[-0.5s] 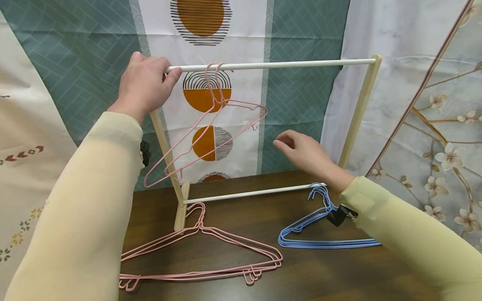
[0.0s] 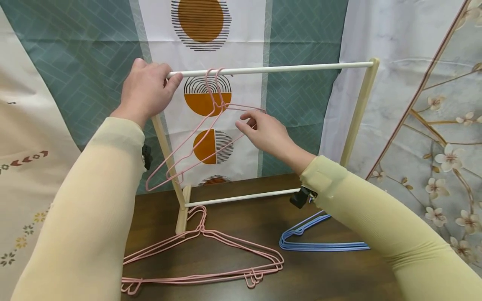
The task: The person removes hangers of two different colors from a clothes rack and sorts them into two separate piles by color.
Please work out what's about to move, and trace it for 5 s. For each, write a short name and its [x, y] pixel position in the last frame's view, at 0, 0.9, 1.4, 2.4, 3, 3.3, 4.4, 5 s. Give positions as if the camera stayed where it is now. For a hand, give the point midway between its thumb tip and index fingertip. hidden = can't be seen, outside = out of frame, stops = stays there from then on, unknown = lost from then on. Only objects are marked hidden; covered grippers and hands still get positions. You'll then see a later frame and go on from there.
pink wire hanger: [220, 132] [218, 132] [223, 131] [265, 152] [297, 175] [297, 190] [205, 248] [201, 251]
right hand: [237, 122] [216, 105] [223, 101] [264, 124] [289, 154] [289, 166] [202, 217] [199, 225]

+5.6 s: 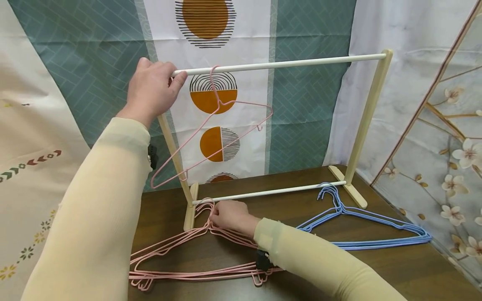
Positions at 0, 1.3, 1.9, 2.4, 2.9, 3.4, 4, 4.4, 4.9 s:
pink wire hanger: [218, 130] [219, 131] [218, 132] [225, 134] [252, 156] [280, 175] [293, 187] [260, 212] [210, 242]
right hand: [212, 219] [220, 101] [212, 104] [221, 100] [243, 125] [265, 149] [278, 161] [256, 187] [210, 211]

